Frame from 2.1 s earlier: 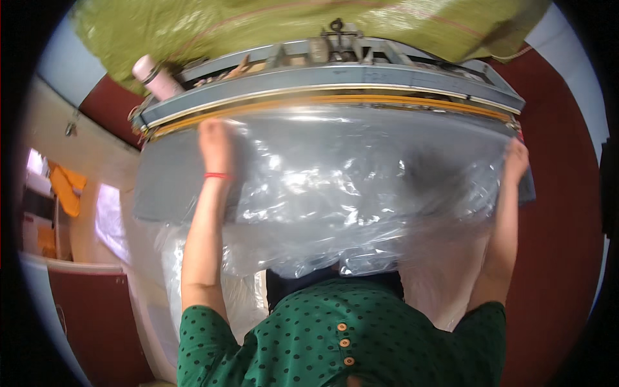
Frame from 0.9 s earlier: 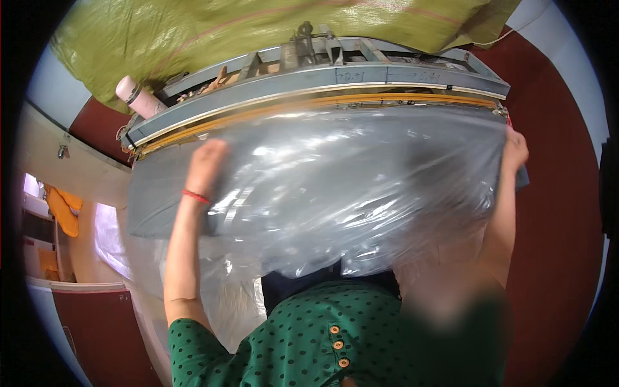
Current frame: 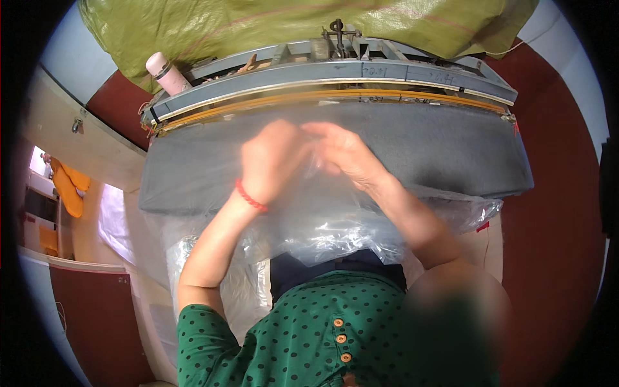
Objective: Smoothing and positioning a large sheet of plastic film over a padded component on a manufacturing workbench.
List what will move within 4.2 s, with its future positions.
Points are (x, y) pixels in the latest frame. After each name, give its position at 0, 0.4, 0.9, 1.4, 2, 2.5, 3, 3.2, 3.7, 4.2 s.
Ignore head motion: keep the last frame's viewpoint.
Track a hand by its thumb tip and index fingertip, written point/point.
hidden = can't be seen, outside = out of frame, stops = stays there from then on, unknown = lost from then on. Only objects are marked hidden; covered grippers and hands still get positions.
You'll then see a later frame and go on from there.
large clear plastic film sheet: (305, 203) (306, 202) (288, 211) (303, 195) (303, 203) (307, 196) (322, 190) (355, 173) (357, 167) (341, 164)
left hand: (306, 146)/(301, 141) (348, 219)/(356, 214) (128, 200)/(129, 194) (204, 190)/(195, 169) (234, 162)/(230, 143) (242, 129)/(238, 129) (239, 121)/(237, 120) (198, 117)/(205, 121) (189, 119)/(191, 125) (186, 124)/(187, 124)
right hand: (319, 142)/(311, 145) (381, 110)/(376, 109) (506, 136)/(504, 140) (524, 159)/(526, 164) (526, 158)/(528, 163) (536, 165)/(533, 167) (548, 171)/(544, 169) (523, 132)/(523, 131) (494, 110)/(495, 114) (495, 94)/(498, 95)

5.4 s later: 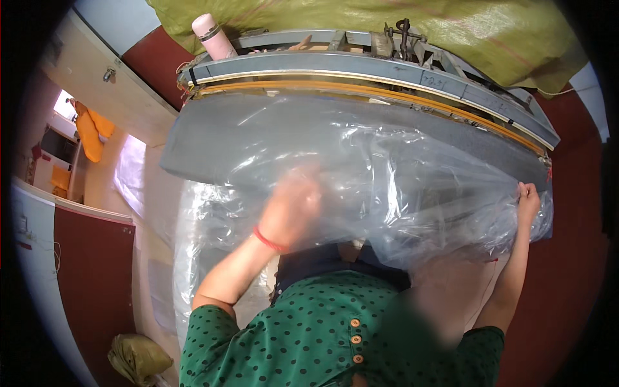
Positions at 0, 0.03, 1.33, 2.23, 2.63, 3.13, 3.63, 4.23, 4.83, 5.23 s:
large clear plastic film sheet: (368, 198) (363, 198) (357, 197) (361, 187) (381, 175) (377, 174) (377, 178) (356, 207) (378, 207) (269, 195)
left hand: (302, 187)/(304, 166) (292, 170)/(292, 145) (307, 160)/(296, 126) (283, 99)/(276, 97) (230, 86)/(230, 91) (221, 90)/(221, 92) (253, 120)/(248, 122) (344, 168)/(342, 163) (288, 239)/(293, 243) (105, 151)/(100, 151)
right hand: (524, 184)/(526, 191) (524, 185)/(526, 191) (535, 205)/(536, 211) (540, 197)/(539, 206) (520, 138)/(519, 142) (525, 142)/(527, 146) (519, 172)/(519, 179) (390, 159)/(394, 122) (482, 76)/(475, 74) (524, 150)/(521, 152)

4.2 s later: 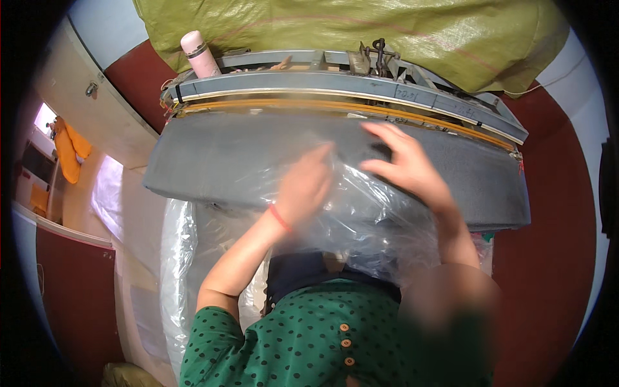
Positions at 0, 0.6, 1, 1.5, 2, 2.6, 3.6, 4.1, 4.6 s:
large clear plastic film sheet: (343, 213) (364, 210) (262, 206) (278, 193) (227, 213) (196, 232) (159, 217) (275, 221) (367, 210)
left hand: (329, 178)/(327, 173) (278, 251)/(283, 255) (88, 167)/(83, 167) (178, 143)/(165, 133) (128, 179)/(131, 176) (130, 260)/(131, 259) (53, 288)/(43, 289) (203, 299)/(203, 291) (388, 156)/(386, 150)
right hand: (372, 164)/(374, 132) (449, 85)/(443, 84) (493, 147)/(491, 150) (507, 175)/(511, 180) (521, 158)/(525, 164) (434, 103)/(435, 102) (307, 2)/outside (371, 166)/(360, 163) (431, 178)/(428, 173)

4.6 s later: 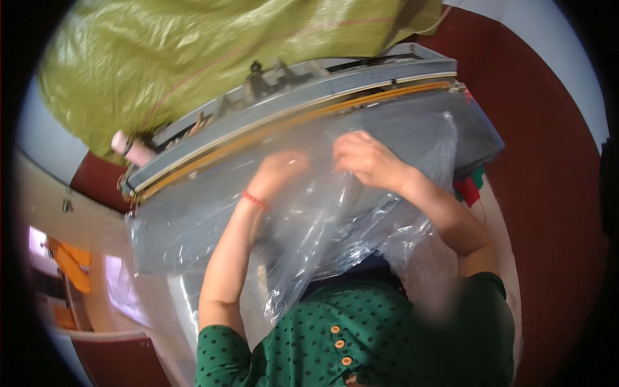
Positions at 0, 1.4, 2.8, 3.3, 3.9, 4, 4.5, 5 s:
large clear plastic film sheet: (305, 223) (319, 212) (273, 231) (293, 203) (293, 194) (288, 195) (267, 220) (268, 238)
left hand: (305, 165)/(303, 159) (198, 211)/(192, 214) (198, 197)/(193, 194) (163, 181)/(167, 184) (160, 184)/(166, 180) (160, 187)/(164, 182) (146, 210)/(145, 209) (160, 220)/(160, 224)
right hand: (354, 165)/(345, 163) (447, 118)/(449, 116) (495, 115)/(492, 113) (431, 89)/(431, 90) (438, 88)/(443, 88) (437, 87)/(442, 86) (342, 100)/(349, 81) (290, 213)/(281, 196)

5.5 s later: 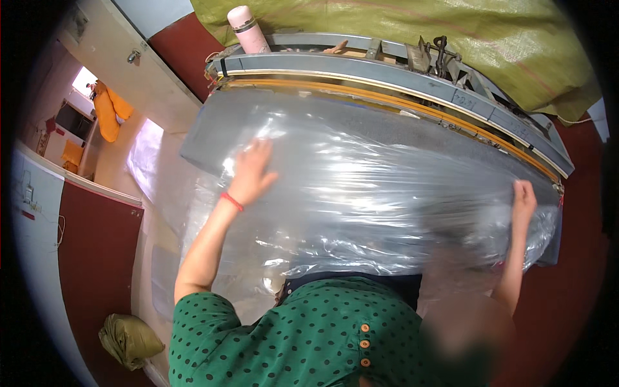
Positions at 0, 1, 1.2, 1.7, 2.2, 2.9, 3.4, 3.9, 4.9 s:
large clear plastic film sheet: (339, 203) (371, 223) (363, 223) (373, 220) (364, 222) (360, 216) (362, 209) (394, 201) (406, 187)
left hand: (277, 175)/(269, 144) (297, 145)/(308, 143) (269, 123)/(272, 121) (300, 133)/(300, 130) (350, 183)/(362, 166) (272, 135)/(267, 128) (282, 125)/(275, 123) (262, 93)/(266, 96) (249, 82)/(252, 86)
right hand: (518, 182)/(517, 186) (540, 208)/(539, 212) (540, 209)/(540, 213) (540, 209)/(539, 213) (540, 211)/(540, 215) (547, 219)/(547, 223) (548, 220)/(547, 224) (553, 199)/(551, 199) (548, 169)/(548, 170)

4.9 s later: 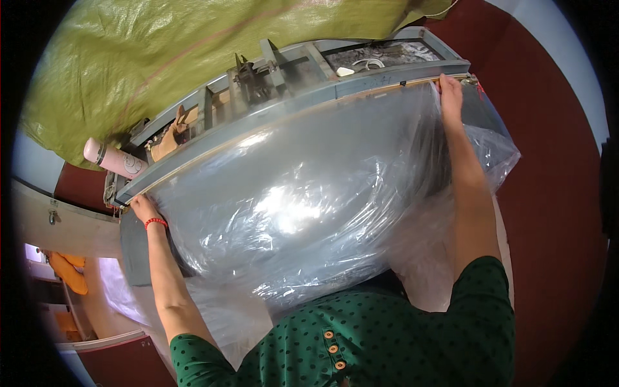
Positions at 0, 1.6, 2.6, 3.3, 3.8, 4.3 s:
large clear plastic film sheet: (305, 203) (293, 242) (284, 261) (223, 266) (254, 246) (333, 212)
left hand: (139, 192)/(143, 194) (289, 160)/(282, 128) (275, 198)/(264, 201) (76, 279)/(72, 277) (145, 233)/(135, 226) (180, 188)/(180, 186)
right hand: (446, 80)/(448, 80) (322, 153)/(329, 143) (301, 164)/(295, 161) (496, 119)/(494, 120) (480, 116)/(483, 119) (462, 106)/(462, 108)

